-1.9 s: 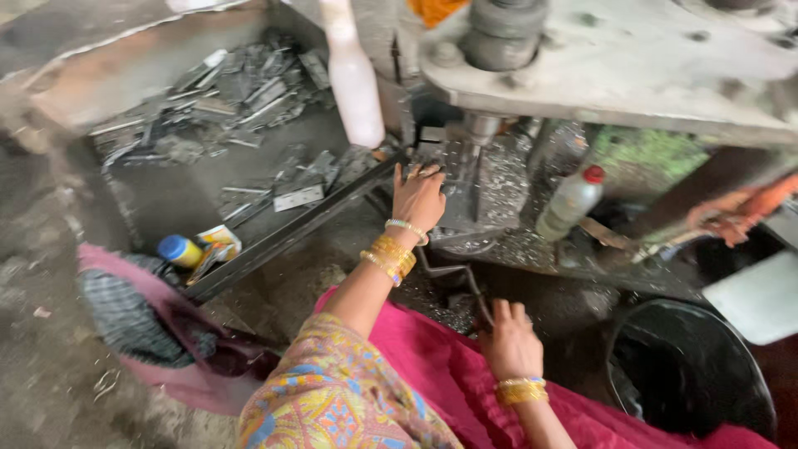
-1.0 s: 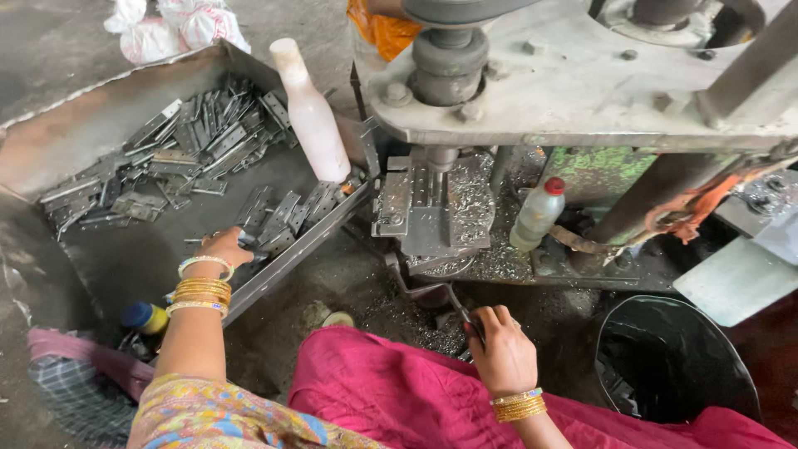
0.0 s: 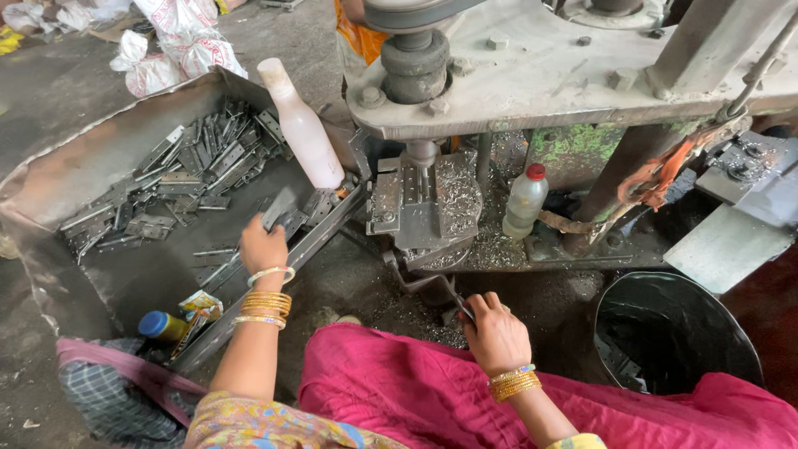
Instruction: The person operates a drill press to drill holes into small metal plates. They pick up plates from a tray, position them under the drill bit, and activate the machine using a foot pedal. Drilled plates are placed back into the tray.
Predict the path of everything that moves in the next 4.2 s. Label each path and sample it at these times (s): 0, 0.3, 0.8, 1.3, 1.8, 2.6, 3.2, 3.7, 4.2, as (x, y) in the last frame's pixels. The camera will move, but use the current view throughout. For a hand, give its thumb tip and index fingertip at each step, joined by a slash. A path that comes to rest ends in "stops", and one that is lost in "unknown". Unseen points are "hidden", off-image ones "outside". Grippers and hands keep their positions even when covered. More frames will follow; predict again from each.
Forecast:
small steel hinge plate: (278, 208) (317, 127) (352, 150) (403, 206) (409, 207) (411, 195) (411, 188) (414, 181) (409, 186)
left hand: (279, 226)/(269, 215) (326, 164)/(324, 143) (363, 180)/(366, 163) (411, 233)/(409, 226) (412, 229)/(412, 223) (409, 219)/(410, 212) (411, 210)/(412, 204) (418, 212)/(412, 202) (419, 221)/(411, 204)
right hand: (463, 317)/(472, 309) (461, 315)/(472, 309) (462, 319)/(471, 306) (460, 318)/(472, 302) (462, 325)/(482, 316) (466, 334)/(477, 326) (464, 327)/(483, 313) (466, 319)/(478, 302) (459, 313)/(467, 300)

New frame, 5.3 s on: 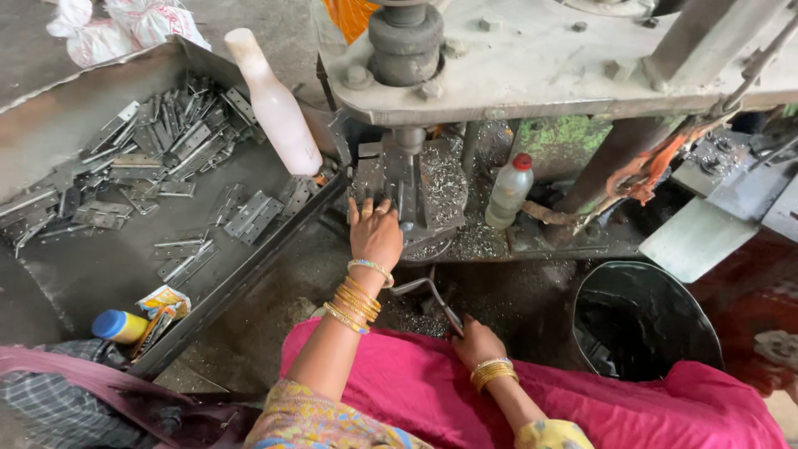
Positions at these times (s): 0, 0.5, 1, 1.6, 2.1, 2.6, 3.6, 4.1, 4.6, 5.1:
bent metal lever handle: (443, 306) (441, 297) (442, 298) (435, 297) (438, 298) (430, 294) (432, 298) (433, 295) stops
small steel hinge plate: (390, 198) (388, 185) (390, 181) (388, 180) hidden hidden hidden hidden hidden hidden
small steel hinge plate: (253, 216) (253, 216) (253, 216) (253, 216) (253, 216) (247, 207) (363, 202) (396, 200) (390, 188) (391, 172)
left hand: (394, 224)/(392, 217) (392, 215)/(393, 212) (391, 211)/(393, 208) (391, 206)/(392, 203) (359, 207)/(357, 194) (257, 227)/(235, 212) (352, 205)/(342, 191) (402, 234)/(391, 226) (392, 219)/(394, 216) (391, 202)/(392, 198)
right hand: (448, 334)/(460, 322) (446, 330)/(460, 316) (448, 331)/(460, 319) (442, 328)/(459, 316) (452, 326)/(458, 300) (439, 312)/(447, 298) (441, 320)/(450, 304) (442, 323)/(454, 307) (449, 327)/(464, 313) (445, 329)/(459, 317)

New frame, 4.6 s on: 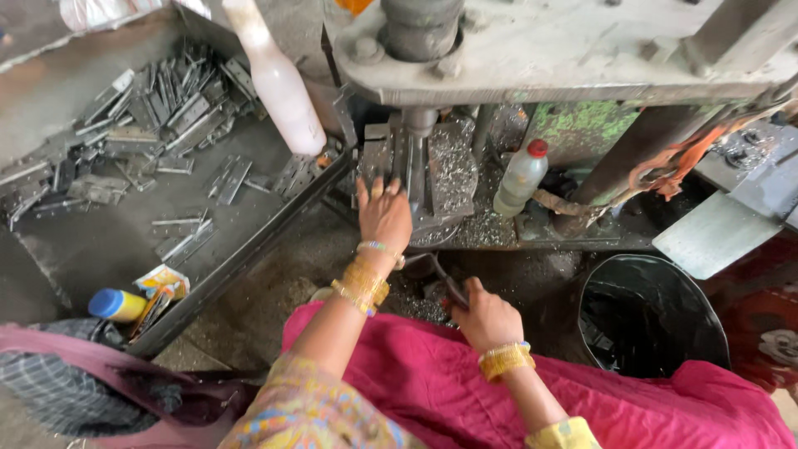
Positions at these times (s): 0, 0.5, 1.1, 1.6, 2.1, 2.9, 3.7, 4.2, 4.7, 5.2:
bent metal lever handle: (446, 278) (445, 281) (448, 282) (447, 283) (446, 295) (449, 289) (446, 290) (446, 287) (447, 283) (450, 281)
small steel hinge plate: (399, 175) (400, 156) (408, 148) (406, 145) (410, 162) (427, 191) (413, 197) (407, 193) (407, 182) (407, 168)
left hand: (401, 204)/(402, 201) (399, 187)/(400, 182) (402, 180)/(403, 174) (399, 185)/(401, 176) (400, 191)/(399, 181) (424, 206)/(419, 191) (404, 210)/(400, 203) (402, 208)/(401, 203) (401, 206)/(401, 198) (403, 192)/(402, 187)
right hand: (459, 316)/(475, 301) (454, 317)/(469, 305) (456, 314)/(467, 301) (448, 313)/(466, 304) (451, 328)/(465, 316) (453, 307)/(468, 294) (451, 317)/(472, 305) (457, 319)/(474, 307) (453, 318)/(472, 303) (457, 319)/(473, 310)

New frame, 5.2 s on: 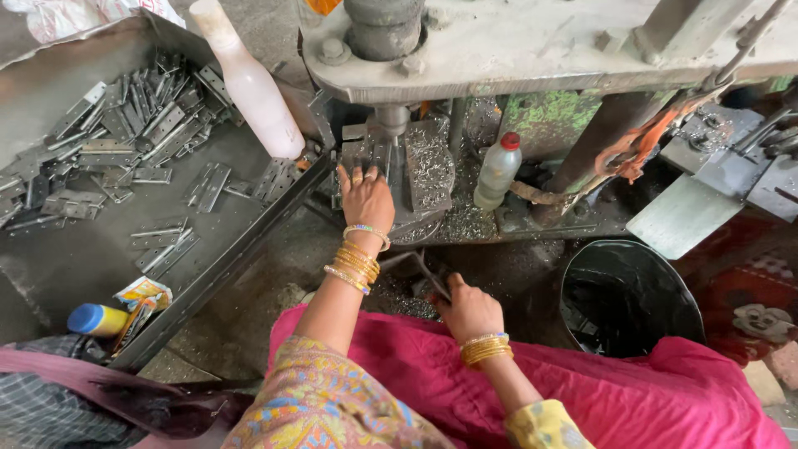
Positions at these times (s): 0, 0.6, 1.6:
left hand: (380, 189)/(379, 184) (381, 182)/(381, 178) (271, 198)/(258, 181)
right hand: (438, 312)/(454, 302) (435, 309)/(451, 299) (440, 296)/(446, 281)

